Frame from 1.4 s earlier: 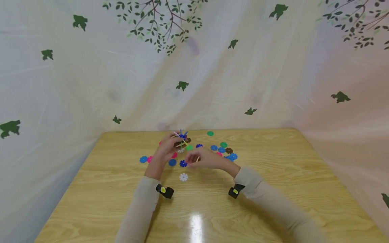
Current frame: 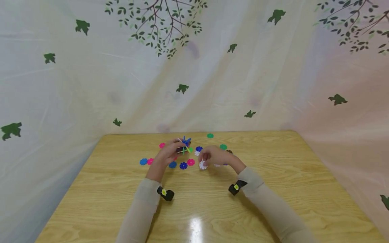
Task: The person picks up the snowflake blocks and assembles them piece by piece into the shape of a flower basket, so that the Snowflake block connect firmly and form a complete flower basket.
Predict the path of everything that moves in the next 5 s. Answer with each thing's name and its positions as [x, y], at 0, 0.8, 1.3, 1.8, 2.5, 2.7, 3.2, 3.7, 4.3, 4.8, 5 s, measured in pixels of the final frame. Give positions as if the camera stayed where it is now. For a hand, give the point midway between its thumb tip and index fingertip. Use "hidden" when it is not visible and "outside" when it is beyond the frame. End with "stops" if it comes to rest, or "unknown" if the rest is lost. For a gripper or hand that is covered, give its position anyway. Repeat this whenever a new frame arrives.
multicolored snowflake block assembly: [184, 144] [188, 143] [188, 141] [190, 140] [191, 141] [191, 141] [190, 140] [188, 136] [186, 141] [188, 145] [188, 145]
white snowflake block: [203, 165] [195, 140] [193, 141] [195, 140] [196, 140] [197, 140] [195, 139] [192, 137] hidden hidden hidden
left hand: [186, 143] [189, 140] [190, 138] [192, 137] [192, 137] [193, 137] [193, 136] [189, 131] [190, 138] [192, 142] [193, 143]
right hand: [202, 164] [195, 139] [194, 139] [197, 139] [199, 139] [200, 139] [198, 138] [194, 137] [210, 148] [218, 156] [218, 157]

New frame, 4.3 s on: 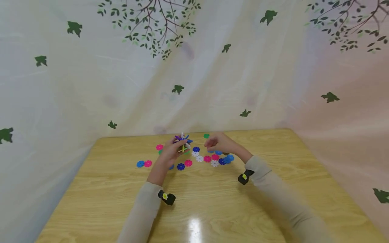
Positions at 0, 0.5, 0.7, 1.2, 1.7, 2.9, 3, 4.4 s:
pink snowflake block: [215, 157] [215, 157] [215, 157] [214, 152] [200, 138] [196, 140] [196, 140] [193, 142]
right hand: [207, 149] [214, 156] [214, 157] [213, 153] [201, 136] [197, 138] [197, 138] [207, 156]

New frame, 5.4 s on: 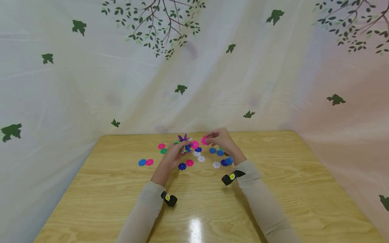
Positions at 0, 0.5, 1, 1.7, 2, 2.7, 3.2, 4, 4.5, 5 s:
pink snowflake block: [194, 144] [196, 146] [195, 146] [195, 146] [196, 146] [190, 144] [190, 147] [192, 153] stops
pink snowflake block: [205, 141] [197, 137] [197, 138] [196, 138] [196, 137] [192, 137] [192, 141] [196, 148] stops
white snowflake block: [216, 165] [216, 165] [216, 165] [216, 165] [216, 165] [216, 165] [216, 165] [211, 157] [198, 139] [197, 141]
left hand: [187, 145] [191, 141] [190, 142] [190, 141] [191, 141] [186, 136] [187, 139] [190, 146] [192, 146] [192, 143]
right hand: [205, 139] [199, 135] [197, 136] [196, 136] [197, 136] [199, 138] [215, 160] [210, 155] [200, 136] [199, 137]

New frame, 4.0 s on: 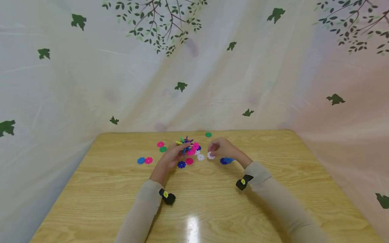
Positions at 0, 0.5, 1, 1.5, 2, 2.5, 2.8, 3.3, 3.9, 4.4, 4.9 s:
pink snowflake block: [191, 151] [193, 152] [192, 152] [191, 155] [191, 155] [190, 155] [186, 152] [182, 150] stops
pink snowflake block: [196, 146] [197, 148] [197, 148] [197, 150] [196, 151] [196, 151] [192, 150] [188, 148] stops
white snowflake block: [211, 155] [198, 137] [197, 139] [198, 142] [197, 142] [196, 142] [196, 142] [193, 143] stops
light blue snowflake block: [229, 161] [229, 161] [229, 161] [229, 161] [229, 161] [229, 161] [229, 161] [229, 161] [227, 159] [223, 157] [201, 140]
right hand: [210, 154] [200, 135] [198, 136] [198, 138] [197, 138] [196, 139] [196, 139] [204, 148] [227, 162] [223, 158] [202, 138]

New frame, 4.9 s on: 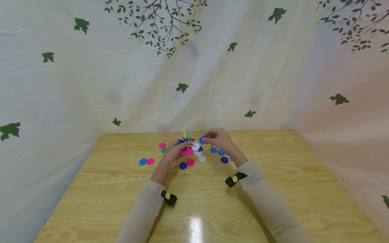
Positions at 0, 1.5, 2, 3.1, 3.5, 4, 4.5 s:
light blue snowflake block: [202, 140] [197, 138] [196, 138] [195, 140] stops
right hand: [203, 139] [198, 137] [196, 137] [209, 145] [221, 154] [224, 160] [222, 159]

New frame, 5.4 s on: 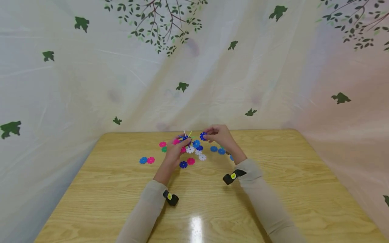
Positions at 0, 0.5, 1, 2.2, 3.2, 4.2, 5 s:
white snowflake block: [190, 149] [189, 149] [189, 150] [188, 150] [184, 148] stops
dark blue snowflake block: [204, 136] [198, 136] [198, 137] [196, 137] [193, 137] [193, 140] [194, 141]
right hand: [204, 135] [198, 133] [198, 134] [196, 135] [195, 136] [230, 150] [233, 158]

